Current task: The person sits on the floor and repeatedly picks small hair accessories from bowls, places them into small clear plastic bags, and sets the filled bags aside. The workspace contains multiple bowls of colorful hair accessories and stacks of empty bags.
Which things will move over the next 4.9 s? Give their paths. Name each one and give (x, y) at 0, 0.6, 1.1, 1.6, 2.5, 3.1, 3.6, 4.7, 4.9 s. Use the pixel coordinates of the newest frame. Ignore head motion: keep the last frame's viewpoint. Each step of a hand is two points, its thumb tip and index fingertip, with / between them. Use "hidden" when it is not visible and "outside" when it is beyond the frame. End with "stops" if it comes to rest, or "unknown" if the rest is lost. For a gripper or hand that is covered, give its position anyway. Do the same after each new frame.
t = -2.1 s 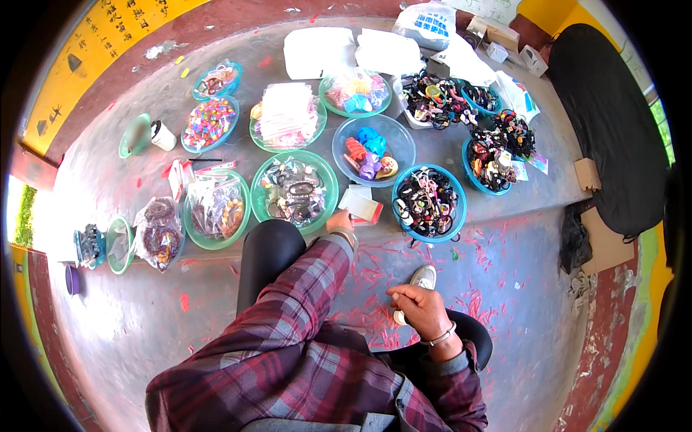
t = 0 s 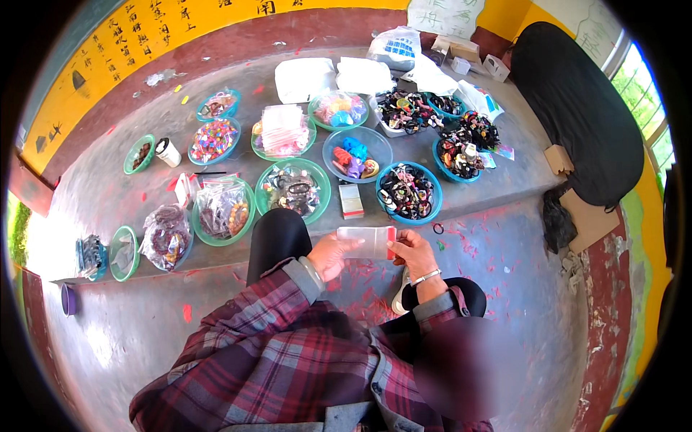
stack of clear plastic bags with red strips: (365, 242) (367, 243) (369, 243) (367, 241) (348, 227) (355, 206) (358, 201) stops
small clear plastic bag with red strip: hidden hidden hidden hidden (419, 221) (406, 224) (404, 222) (387, 223) (387, 225)
left hand: (362, 242)/(365, 234) (363, 244)/(365, 234) (363, 245)/(366, 234) (359, 241)/(364, 233) (343, 223)/(343, 221) (346, 220)/(345, 222) (357, 216)/(354, 203) (380, 243)/(382, 242) (379, 244)/(381, 242)
right hand: (390, 242)/(392, 240) (394, 240)/(395, 243) (392, 241)/(395, 244) (400, 238)/(403, 239) (434, 222)/(429, 224) (425, 224)/(419, 226) (420, 226)/(413, 232) (392, 244)/(388, 244) (391, 246)/(389, 246)

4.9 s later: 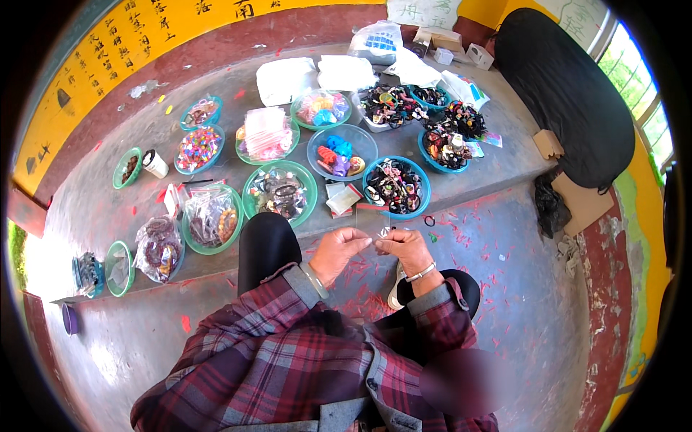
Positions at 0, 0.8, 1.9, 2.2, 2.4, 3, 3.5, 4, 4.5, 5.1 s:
small clear plastic bag with red strip: (373, 221) (371, 222) (367, 221) (369, 222) (369, 222) (366, 233) (367, 237) stops

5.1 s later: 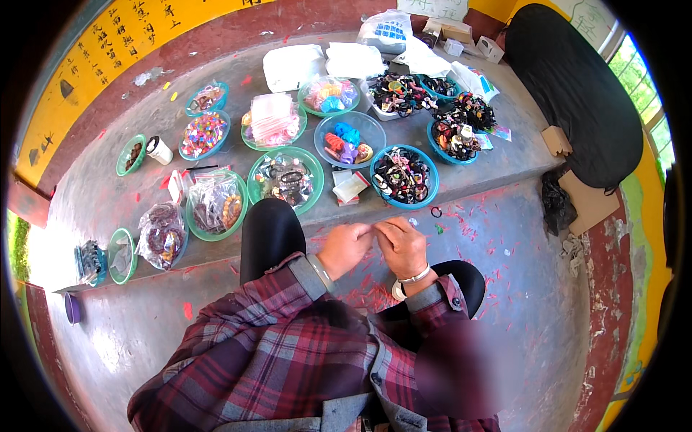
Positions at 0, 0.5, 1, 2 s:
right hand: (382, 230)/(380, 225) (378, 241)/(378, 237) (382, 236)/(382, 233) (397, 224)/(396, 224)

